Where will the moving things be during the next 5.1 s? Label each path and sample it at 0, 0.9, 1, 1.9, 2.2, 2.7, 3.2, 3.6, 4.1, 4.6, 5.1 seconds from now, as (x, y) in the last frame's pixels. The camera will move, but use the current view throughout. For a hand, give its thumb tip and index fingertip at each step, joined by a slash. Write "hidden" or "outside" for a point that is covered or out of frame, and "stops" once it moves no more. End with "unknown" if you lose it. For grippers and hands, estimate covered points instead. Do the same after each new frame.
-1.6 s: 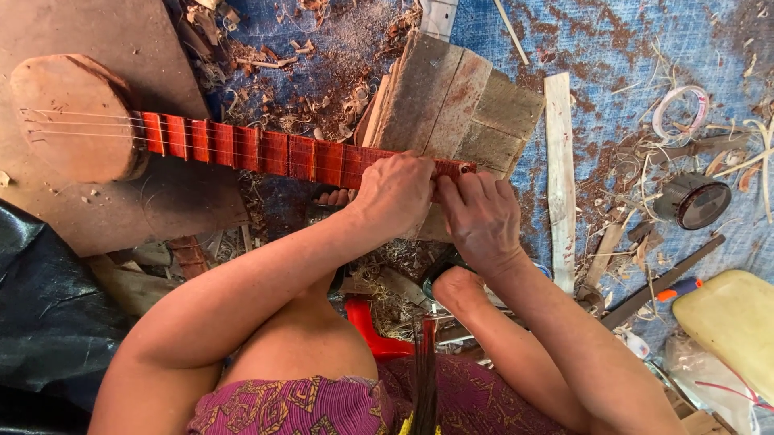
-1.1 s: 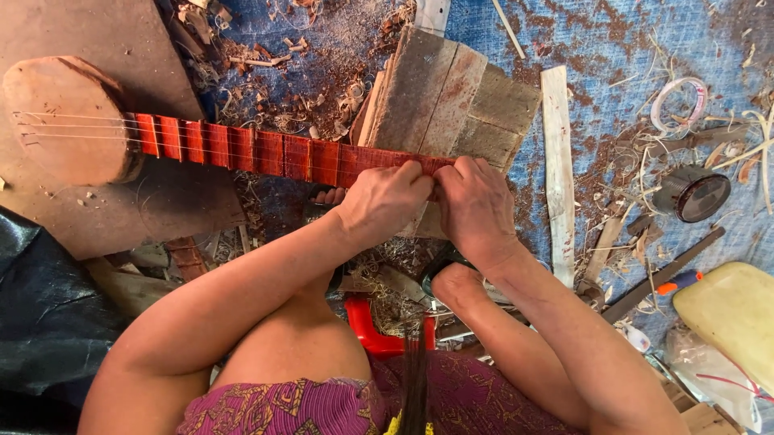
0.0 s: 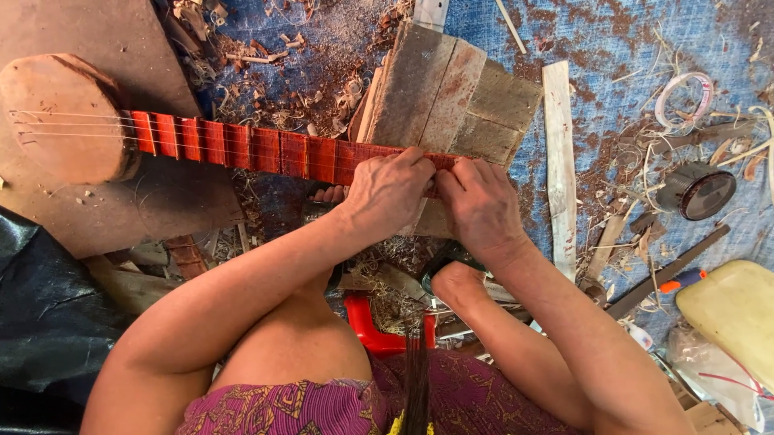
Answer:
lute with light wooden body and red neck: (218, 143) (224, 138) (226, 131) (232, 126) (224, 127) (206, 122) (216, 126) (202, 123) (207, 130) (206, 151) (207, 151)
left hand: (410, 179)/(422, 178) (426, 184)/(434, 172) (432, 189)/(448, 154) (447, 178)/(464, 122) (450, 187)/(466, 127) (425, 156)/(441, 110) (428, 152)/(438, 119) (421, 149)/(421, 153) (422, 162)/(421, 162) (416, 206)/(419, 206) (420, 209)/(417, 194)
right hand: (442, 180)/(446, 181) (522, 175)/(511, 186) (525, 166)/(511, 175) (521, 132)/(513, 142) (529, 137)/(519, 147) (531, 128)/(521, 129) (527, 126)/(526, 131) (492, 160)/(485, 166) (425, 195)/(439, 207) (421, 218)/(426, 217) (427, 212)/(433, 212)

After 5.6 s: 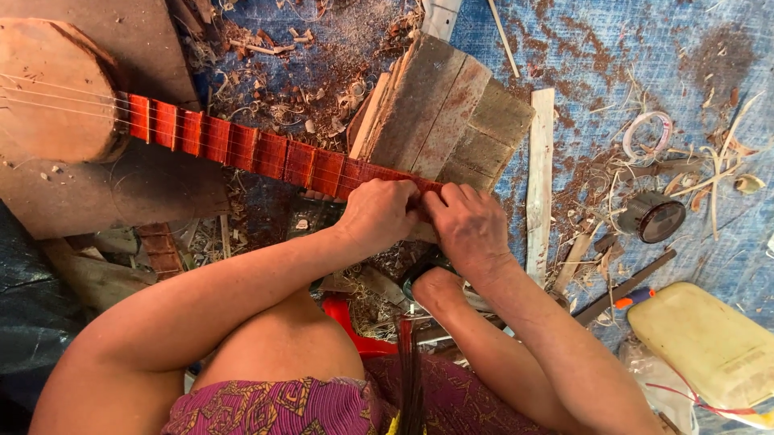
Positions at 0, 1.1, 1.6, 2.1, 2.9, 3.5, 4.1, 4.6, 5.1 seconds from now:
left hand: (414, 213)/(409, 204) (405, 218)/(403, 219) (397, 228)/(395, 226) (405, 218)/(399, 208) (411, 217)/(409, 211) (411, 214)/(411, 212) (411, 213)/(408, 211) (411, 208)/(403, 215) (412, 213)/(405, 209)
right hand: (435, 199)/(438, 206) (423, 214)/(428, 216) (425, 215)/(424, 217) (421, 214)/(424, 221) (431, 208)/(429, 205) (427, 208)/(424, 202) stops

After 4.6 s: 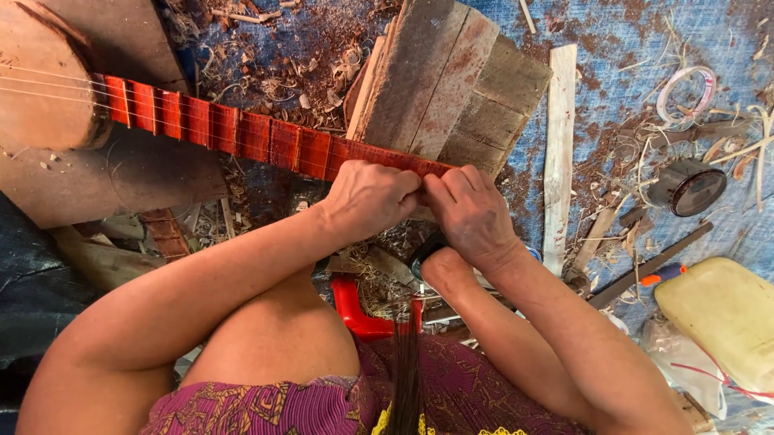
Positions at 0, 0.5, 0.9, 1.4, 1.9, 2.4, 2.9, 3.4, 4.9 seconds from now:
lute with light wooden body and red neck: (189, 120) (190, 120) (193, 122) (191, 120) (193, 120) (194, 116) (197, 111) (201, 110) hidden
left hand: (414, 189)/(405, 197) (415, 195)/(408, 191) (419, 193)/(409, 195) (416, 189)/(404, 197) (416, 186)/(405, 192) (417, 188)/(411, 183) (441, 197)/(463, 139) (438, 195)/(461, 139) outside
right hand: (428, 185)/(435, 187) (427, 186)/(431, 186) (447, 191)/(440, 200) (436, 193)/(444, 199) (440, 184)/(445, 195) (498, 188)/(488, 199) (490, 168)/(482, 178) (499, 161)/(490, 172) (544, 380)/(543, 357)

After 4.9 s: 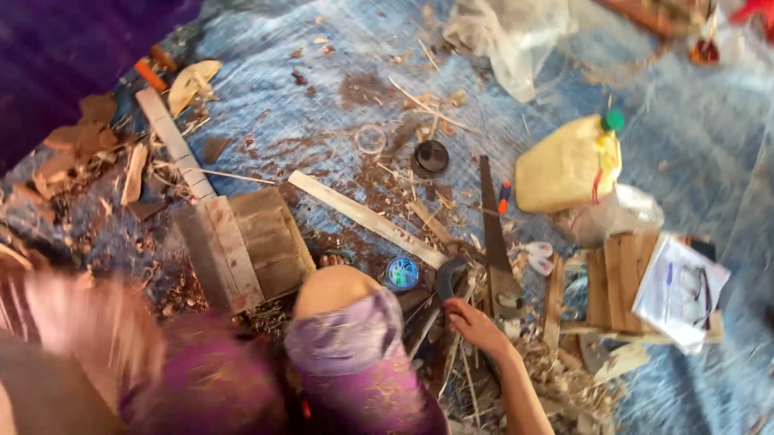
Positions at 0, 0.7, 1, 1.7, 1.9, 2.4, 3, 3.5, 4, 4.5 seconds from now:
lute with dark gray-brown body and red neck: hidden (276, 182) (313, 196) (310, 188) stops
thin clear nylon string: hidden hidden hidden hidden hidden (388, 266) (284, 238) (255, 225) (222, 211) (226, 240)
left hand: (26, 266)/(25, 247) (284, 189)/(277, 189) (330, 211)/(322, 227) (329, 214)/(324, 212) (337, 231)/(332, 225) (362, 270)/(366, 272) (227, 227)/(237, 226) (181, 235)/(196, 232) (170, 196)/(184, 193) (242, 254)/(248, 263)
right hand: (453, 316)/(445, 305) (413, 306)/(405, 300) (407, 309)/(400, 302) (407, 293)/(408, 288) (408, 269)/(414, 268) (424, 257)/(419, 261) (354, 249)/(345, 254) (371, 255)/(369, 241) (277, 220)/(270, 234) (246, 230)/(220, 226)

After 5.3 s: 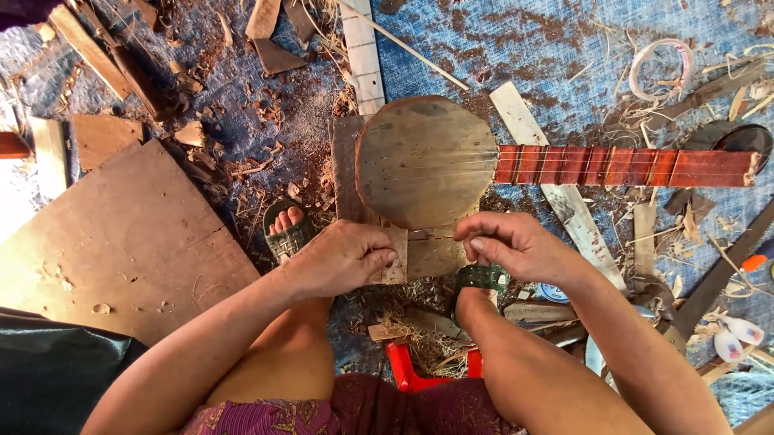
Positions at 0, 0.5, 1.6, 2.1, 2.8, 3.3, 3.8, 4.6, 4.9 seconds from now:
thin clear nylon string: (426, 239) (436, 235) (438, 226) (432, 238) (436, 246) (441, 237) (437, 238) (433, 226) (437, 225)
left hand: (393, 249)/(386, 271) (425, 268)/(401, 222) (410, 239)/(414, 241) (429, 247)/(435, 234) (434, 248)/(437, 262) (432, 230)/(438, 239) (435, 235)/(440, 245) (424, 226)/(430, 227) (429, 227)/(431, 230)
right hand: (476, 238)/(453, 240) (464, 234)/(449, 236) (468, 216)/(470, 220) (436, 242)/(433, 246) (437, 234)/(426, 237) (437, 244)/(441, 229) (436, 242)/(430, 228) (445, 233)/(438, 219) (449, 228)/(446, 223)

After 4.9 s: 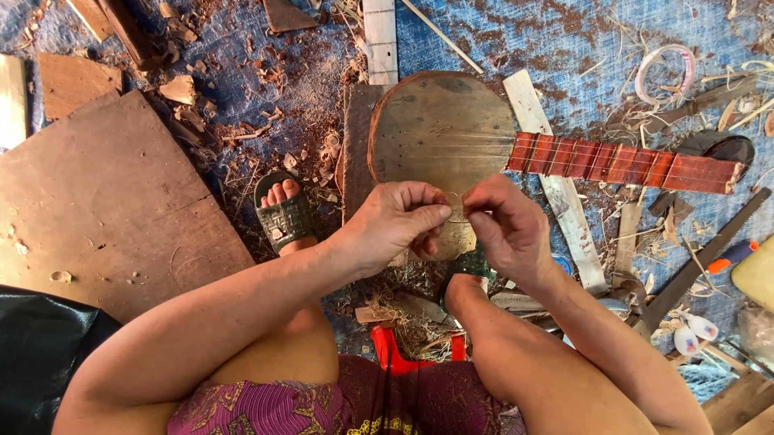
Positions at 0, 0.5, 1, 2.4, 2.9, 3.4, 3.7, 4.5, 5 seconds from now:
thin clear nylon string: (457, 208) (461, 211) (455, 214) (460, 209) (466, 208) (467, 209) (467, 215) (473, 226) (457, 206)
left hand: (448, 209)/(450, 213) (452, 212)/(450, 216) (453, 215)/(451, 219) (451, 208)/(458, 199) (460, 212)/(461, 210) (458, 232)/(459, 213) (457, 215)/(452, 214) (464, 238)/(459, 226) (456, 200)/(455, 192)
right hand: (472, 212)/(468, 207) (477, 205)/(473, 208) (456, 218)/(458, 215) (469, 207)/(463, 211) (472, 211)/(462, 211) (470, 216)/(460, 211) (467, 218)/(452, 209) (489, 234)/(483, 211) (472, 225)/(448, 229)

